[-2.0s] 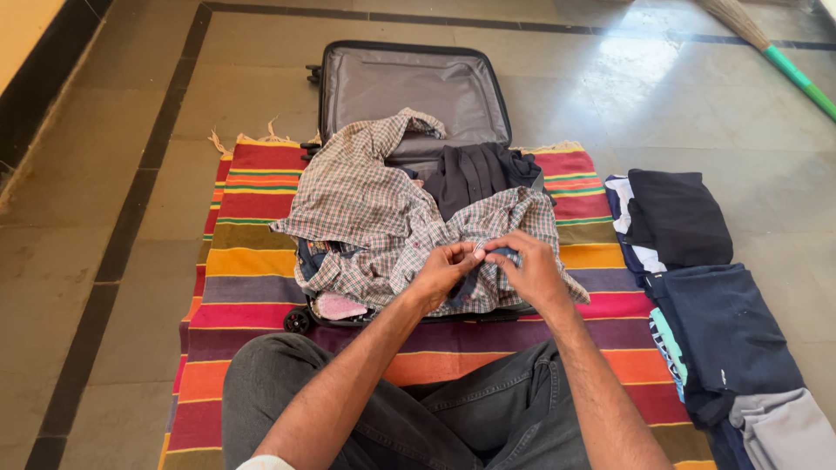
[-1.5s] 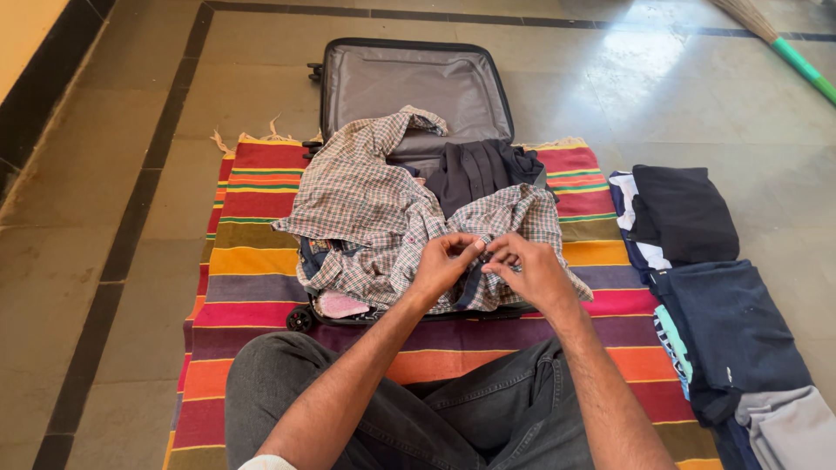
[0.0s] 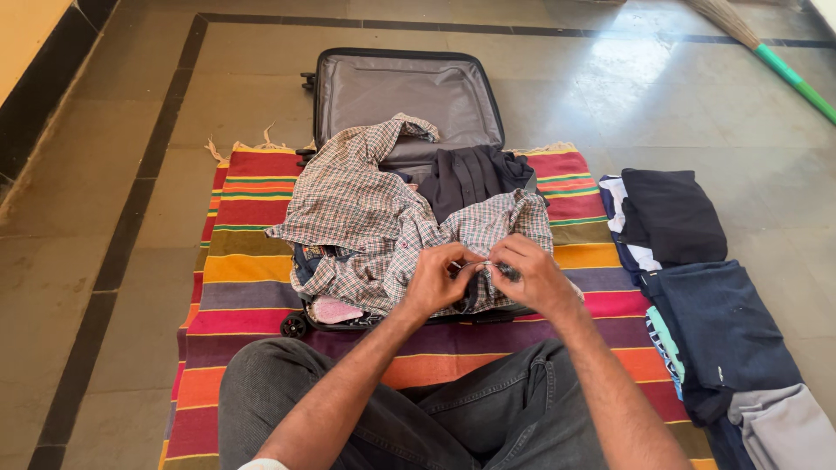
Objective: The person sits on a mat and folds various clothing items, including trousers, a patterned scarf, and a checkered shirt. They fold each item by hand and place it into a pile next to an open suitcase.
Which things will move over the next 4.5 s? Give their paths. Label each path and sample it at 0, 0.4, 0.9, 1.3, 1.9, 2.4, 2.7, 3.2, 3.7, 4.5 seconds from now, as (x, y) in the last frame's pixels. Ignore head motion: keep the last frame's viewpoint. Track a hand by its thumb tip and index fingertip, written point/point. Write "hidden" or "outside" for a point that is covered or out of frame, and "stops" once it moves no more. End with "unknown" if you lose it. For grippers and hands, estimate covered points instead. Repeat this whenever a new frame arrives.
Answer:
checkered shirt: (409, 230) (410, 227) (407, 232) (406, 229) (407, 229) (407, 228) (407, 225) (407, 211) (411, 218) (413, 221)
left hand: (480, 265)/(480, 259) (472, 262)/(481, 246) (462, 259)/(457, 253) (461, 256)/(457, 256) (466, 258)/(468, 266) (463, 260)/(462, 266) (459, 260)/(463, 255) (452, 242)/(449, 231) (446, 252)/(448, 250) (449, 248)/(443, 255)
right hand: (492, 269)/(493, 259) (489, 255)/(493, 247) (521, 223)/(521, 220) (468, 276)/(481, 269) (469, 270)/(477, 270) (476, 265)/(476, 263) (451, 286)/(454, 279) (462, 257)/(473, 242) (472, 237)/(470, 244) (461, 254)/(463, 253)

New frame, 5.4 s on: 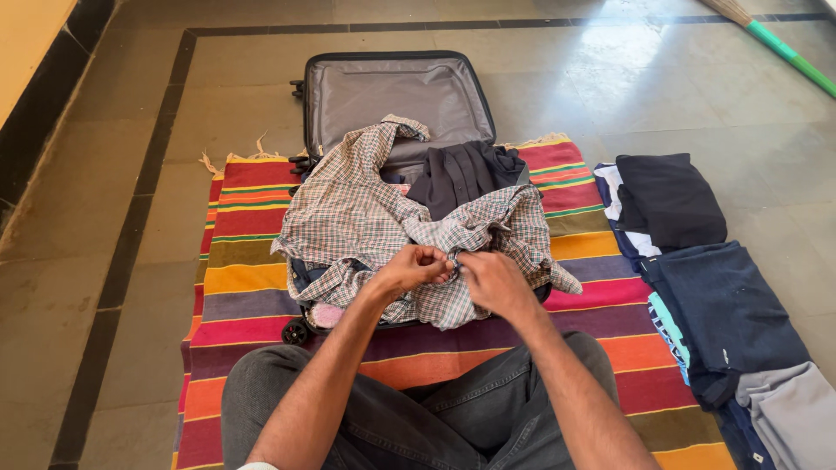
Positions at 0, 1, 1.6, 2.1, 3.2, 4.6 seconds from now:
left hand: (449, 263)/(450, 269) (451, 261)/(454, 261) (461, 265)/(458, 267) (457, 258)/(456, 263) (445, 262)/(434, 255) (431, 258)/(434, 261)
right hand: (461, 270)/(459, 262) (465, 272)/(467, 262) (463, 274)/(466, 266) (457, 280)/(462, 271) (452, 228)/(451, 237) (446, 269)/(450, 260)

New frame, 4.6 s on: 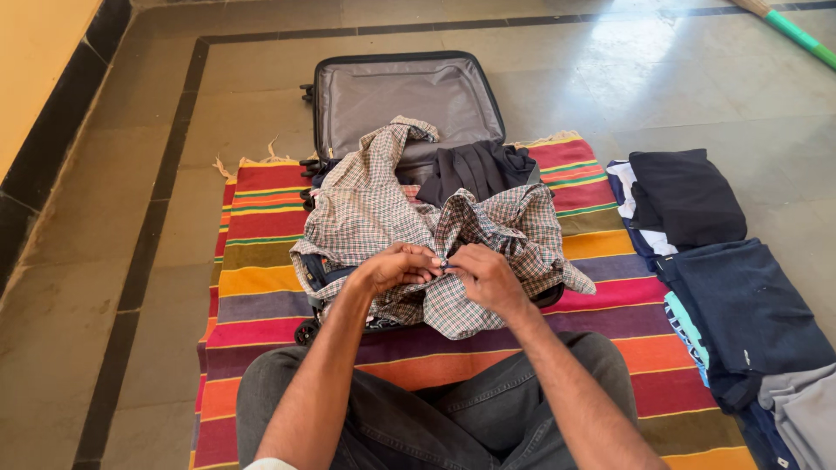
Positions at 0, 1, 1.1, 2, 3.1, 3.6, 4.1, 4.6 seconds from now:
left hand: (434, 261)/(438, 264) (427, 236)/(431, 240) (400, 212)/(409, 213) (419, 254)/(435, 245) (420, 244)/(425, 251) (402, 225)/(405, 235) (284, 177)/(289, 178) (421, 293)/(415, 256)
right hand: (448, 271)/(452, 262) (448, 273)/(435, 271) (450, 277)/(439, 273) (448, 252)/(448, 239) (433, 258)/(434, 253) (399, 281)/(399, 270) (504, 252)/(504, 221) (555, 187)/(574, 161)

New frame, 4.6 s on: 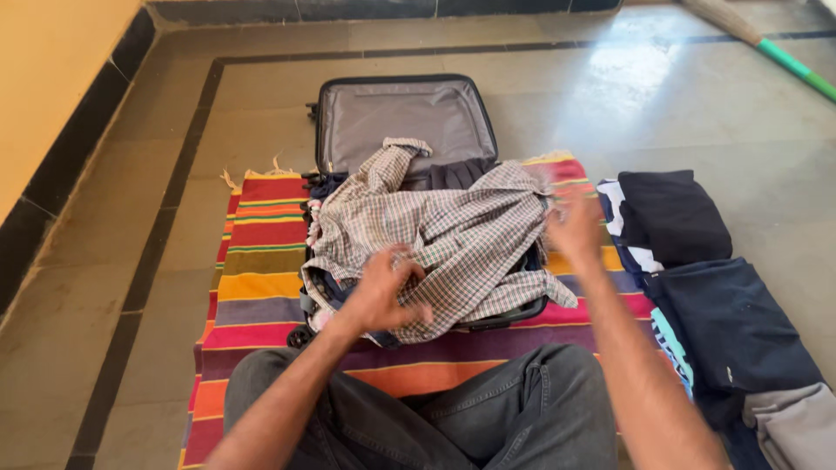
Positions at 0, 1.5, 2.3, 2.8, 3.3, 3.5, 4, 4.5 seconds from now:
checkered shirt: (431, 242) (439, 261) (410, 255) (411, 255) (411, 250) (410, 252) stops
left hand: (422, 317)/(416, 280) (479, 223)/(478, 217) (457, 268)/(457, 271) (460, 277)/(459, 270) (459, 266)/(454, 260) (454, 266)/(452, 258) (456, 269)/(458, 260) (470, 276)/(467, 256)
right hand: (552, 210)/(569, 185) (507, 245)/(507, 234) (463, 281)/(467, 274) (464, 277)/(462, 262) (464, 270)/(467, 262) (469, 267)/(464, 255) (467, 263)/(465, 260) (502, 239)/(497, 241)

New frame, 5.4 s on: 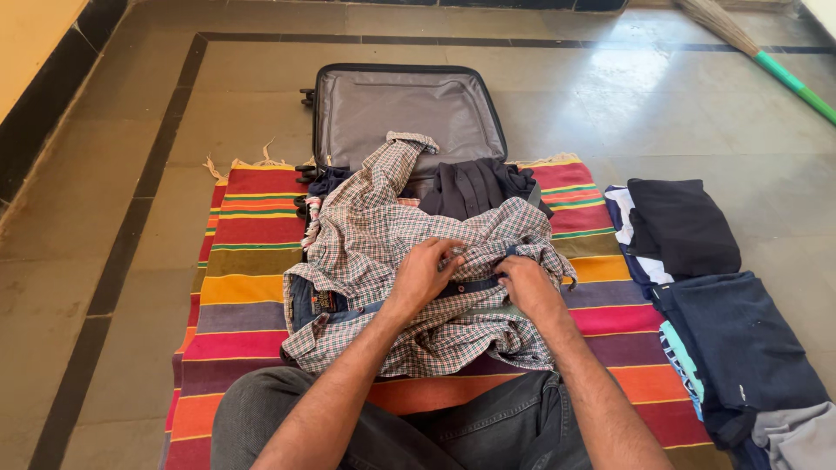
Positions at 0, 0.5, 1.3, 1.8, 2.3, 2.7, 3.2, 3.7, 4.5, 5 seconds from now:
left hand: (462, 261)/(460, 249) (482, 264)/(481, 258) (483, 270)/(482, 265) (484, 279)/(482, 276) (488, 272)/(488, 268) (485, 265)/(483, 255) (484, 272)/(482, 262) (456, 262)/(454, 257) (463, 265)/(459, 267) (468, 274)/(465, 272)
right hand: (498, 281)/(496, 272) (494, 284)/(492, 273) (489, 270)/(492, 261) (488, 289)/(493, 271) (492, 272)/(498, 268) (493, 263)/(496, 256) (497, 256)/(497, 252) (473, 284)/(474, 276) stops

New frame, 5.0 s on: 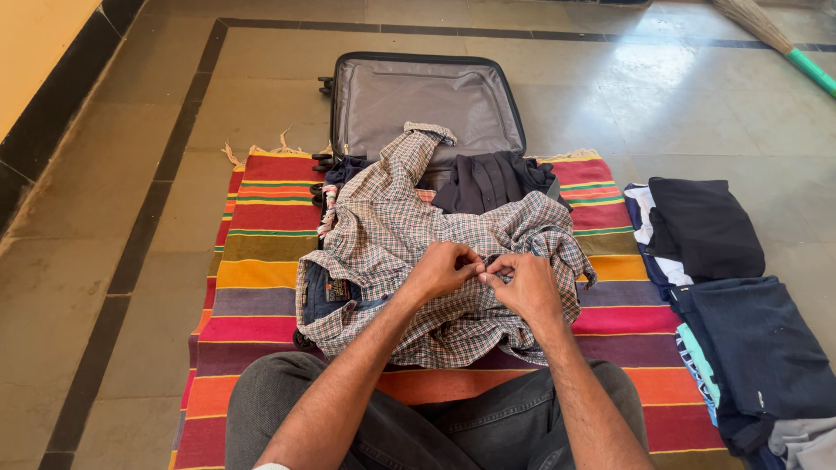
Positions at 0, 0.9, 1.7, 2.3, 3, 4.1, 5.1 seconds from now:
left hand: (480, 268)/(476, 266) (477, 255)/(478, 252) (481, 255)/(480, 248) (453, 264)/(459, 251) (447, 264)/(444, 264) (457, 256)/(455, 263) (463, 254)/(460, 246)
right hand: (478, 277)/(486, 271) (486, 262)/(490, 254) (485, 255)/(487, 253) (508, 258)/(509, 249) (460, 279)/(460, 271) (464, 266)/(467, 260) (469, 249)/(474, 244)

